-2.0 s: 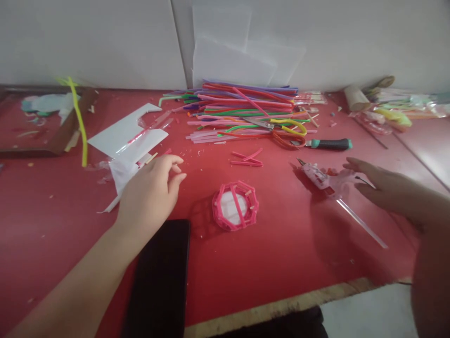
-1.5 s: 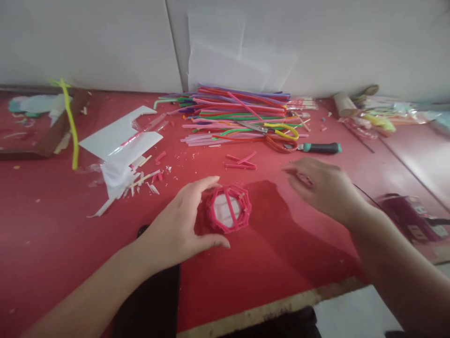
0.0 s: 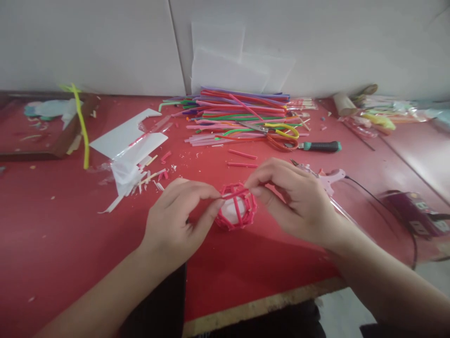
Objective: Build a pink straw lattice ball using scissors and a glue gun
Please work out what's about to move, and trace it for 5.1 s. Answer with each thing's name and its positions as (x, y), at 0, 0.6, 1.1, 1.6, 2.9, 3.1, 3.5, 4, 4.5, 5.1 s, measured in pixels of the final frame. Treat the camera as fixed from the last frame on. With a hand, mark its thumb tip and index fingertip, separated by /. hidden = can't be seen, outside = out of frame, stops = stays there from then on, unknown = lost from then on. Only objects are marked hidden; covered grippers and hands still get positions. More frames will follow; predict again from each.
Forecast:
pink straw piece: (236, 194) (248, 191) (262, 208) (257, 203) (237, 197) (237, 201) (252, 210) (265, 224) (239, 210) (236, 195)
left hand: (217, 198)/(218, 200) (218, 203)/(223, 206) (228, 219)/(229, 226) (225, 216)/(227, 225) (208, 196)/(213, 201) (208, 197)/(212, 206) (217, 207)/(220, 212) (223, 216)/(234, 226) (212, 203)/(220, 210) (208, 197)/(210, 203)
right hand: (258, 187)/(249, 194) (244, 210)/(243, 178) (236, 218)/(238, 216) (249, 205)/(259, 203) (260, 189)/(260, 193) (260, 191)/(260, 199) (256, 244)/(245, 186) (240, 221)/(240, 224) (253, 211)/(255, 216) (261, 191)/(258, 189)

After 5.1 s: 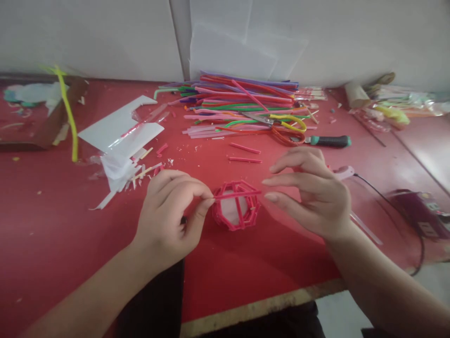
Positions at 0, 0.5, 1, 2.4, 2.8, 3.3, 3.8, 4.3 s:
left hand: (207, 196)/(209, 203) (208, 199)/(209, 204) (212, 199)/(212, 204) (209, 204)/(212, 211) stops
right hand: (266, 191)/(263, 188) (260, 189)/(260, 192) (267, 191)/(263, 193) (261, 197)/(262, 201) stops

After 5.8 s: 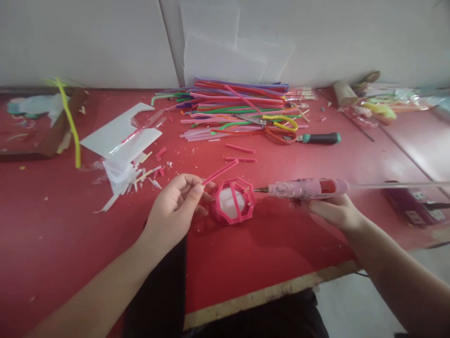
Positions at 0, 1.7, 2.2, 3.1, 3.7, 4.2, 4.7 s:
pink straw piece: (220, 172) (216, 173) (213, 171) (213, 171) (213, 172) (212, 174) (212, 176)
pink hot glue gun: (311, 189) (321, 195) (279, 187) (267, 188) (267, 194) (300, 175) (315, 166)
left hand: (206, 183)/(202, 190) (203, 182)/(198, 190) (203, 180)/(196, 189) (201, 178)/(196, 190) (201, 179)/(196, 191) (201, 183)/(195, 190) (197, 187)/(194, 192)
right hand: (300, 203)/(295, 207) (303, 208)/(315, 216) (285, 201)/(294, 204) (278, 201)/(289, 202) (281, 203)/(294, 208) (308, 181)/(295, 167) (319, 172)/(313, 160)

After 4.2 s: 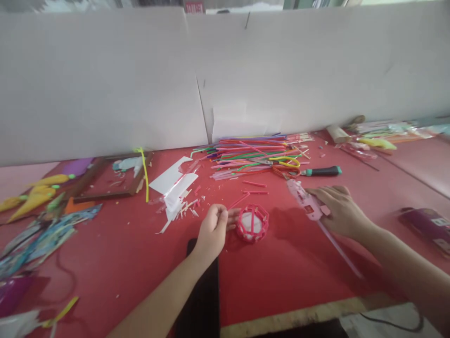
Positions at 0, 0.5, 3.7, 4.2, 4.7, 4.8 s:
pink straw piece: (238, 202) (238, 203) (223, 197) stops
pink hot glue gun: (308, 202) (323, 194) hidden hidden (306, 207) (304, 208)
left hand: (232, 207)/(226, 214) (230, 210)/(226, 216) (214, 203)/(213, 215) (215, 201)/(215, 214) stops
right hand: (318, 207)/(304, 196) (331, 200)/(322, 189) unknown

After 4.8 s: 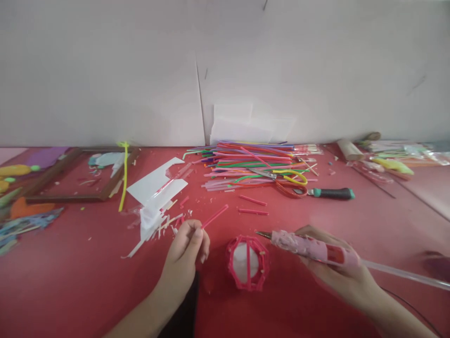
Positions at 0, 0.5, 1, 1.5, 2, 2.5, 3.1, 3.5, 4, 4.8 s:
pink straw piece: (214, 217) (215, 216) (228, 228) (232, 232) (231, 229) stops
pink hot glue gun: (316, 250) (315, 259) (315, 264) (312, 264) (322, 258) (321, 269) (307, 266) stops
left hand: (204, 227)/(201, 237) (207, 226)/(201, 233) (216, 235)/(210, 243) (214, 237)/(212, 246) (214, 234)/(211, 244) stops
right hand: (302, 253)/(298, 256) (309, 267)/(306, 269) (310, 271)/(298, 266) (309, 273)/(299, 269) (311, 265)/(303, 261) (311, 273)/(307, 272) (306, 273)/(301, 274) (302, 269)/(304, 276) (302, 270)/(305, 276) (301, 271)/(310, 278)

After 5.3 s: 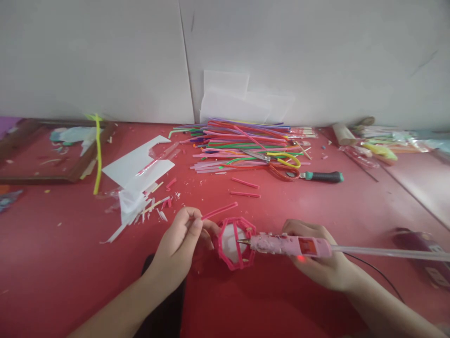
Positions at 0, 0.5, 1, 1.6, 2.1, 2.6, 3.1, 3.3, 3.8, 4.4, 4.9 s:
pink straw piece: (219, 210) (219, 210) (219, 210) (220, 211) (217, 208) (239, 238) (244, 245) (246, 249) (240, 238) stops
pink hot glue gun: (292, 246) (291, 246) (310, 238) (296, 212) (305, 208) stops
left hand: (203, 216)/(198, 225) (203, 216)/(199, 226) (202, 216)/(198, 225) (205, 216)/(201, 222) (198, 218)/(199, 221) (208, 242)/(217, 242) (210, 243)/(222, 245) (207, 245)/(223, 247) (208, 237)/(216, 238) stops
right hand: (290, 251)/(296, 255) (291, 251)/(298, 257) (295, 240)/(292, 238) (324, 218)/(299, 204) (304, 205)/(298, 198) (270, 243)/(267, 242) (270, 242)/(270, 248) (271, 245)/(272, 254) (265, 237)/(264, 242) (266, 234)/(266, 243) (265, 230)/(264, 238)

